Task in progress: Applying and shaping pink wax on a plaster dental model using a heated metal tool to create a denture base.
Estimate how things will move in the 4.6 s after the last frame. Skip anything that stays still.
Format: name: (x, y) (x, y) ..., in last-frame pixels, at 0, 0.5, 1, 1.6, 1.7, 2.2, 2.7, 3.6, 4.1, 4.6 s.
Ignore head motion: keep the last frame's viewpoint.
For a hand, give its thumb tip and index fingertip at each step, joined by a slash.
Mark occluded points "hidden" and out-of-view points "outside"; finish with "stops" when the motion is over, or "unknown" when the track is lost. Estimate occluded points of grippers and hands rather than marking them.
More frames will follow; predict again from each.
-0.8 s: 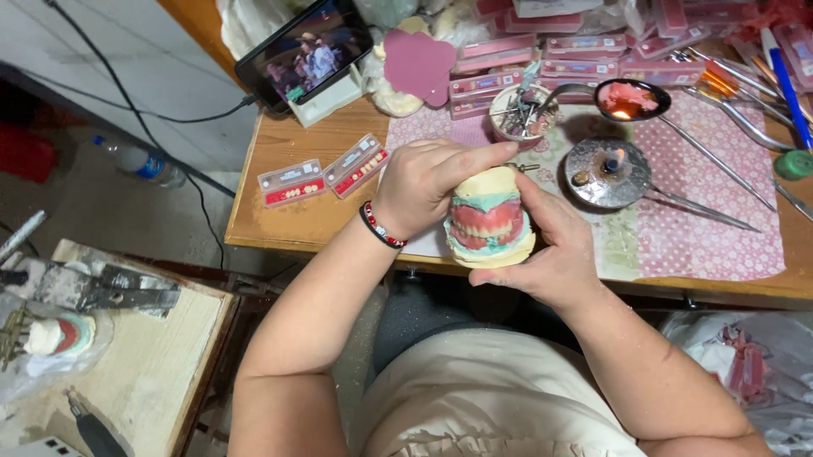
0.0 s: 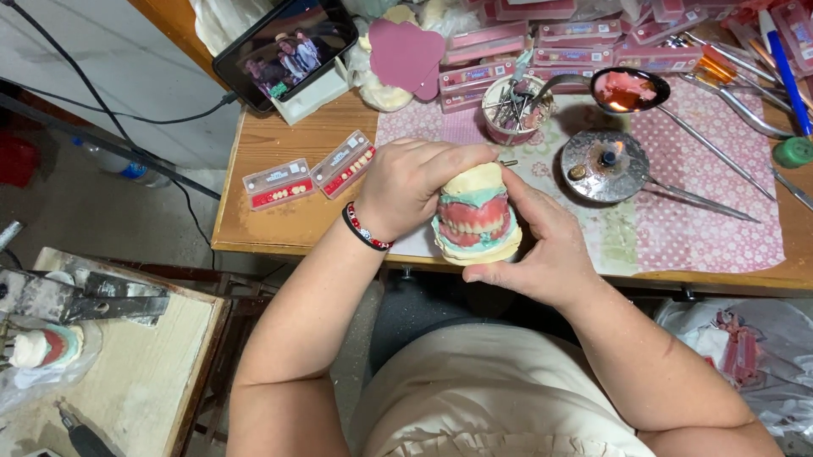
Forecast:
plaster denture model on metal articulator: (476, 212) (474, 213) (475, 213) (477, 215) (477, 215) (457, 178) (454, 165) (459, 171) (473, 204) (473, 204)
left hand: (469, 175)/(492, 152) (466, 175)/(490, 154) (468, 176)/(489, 156) (469, 166)/(488, 158) (469, 167)/(488, 159) (454, 139)/(446, 132) (444, 119)/(460, 101) (455, 139)/(480, 130) (330, 320)/(278, 241) (197, 426)/(231, 319)
right hand: (463, 277)/(499, 168) (463, 278)/(500, 170) (457, 275)/(500, 168) (459, 271)/(500, 167) (457, 271)/(499, 168) (459, 252)/(499, 142) (459, 231)/(496, 146) (526, 220)/(508, 167) (511, 279)/(510, 227) (629, 337)/(564, 270)

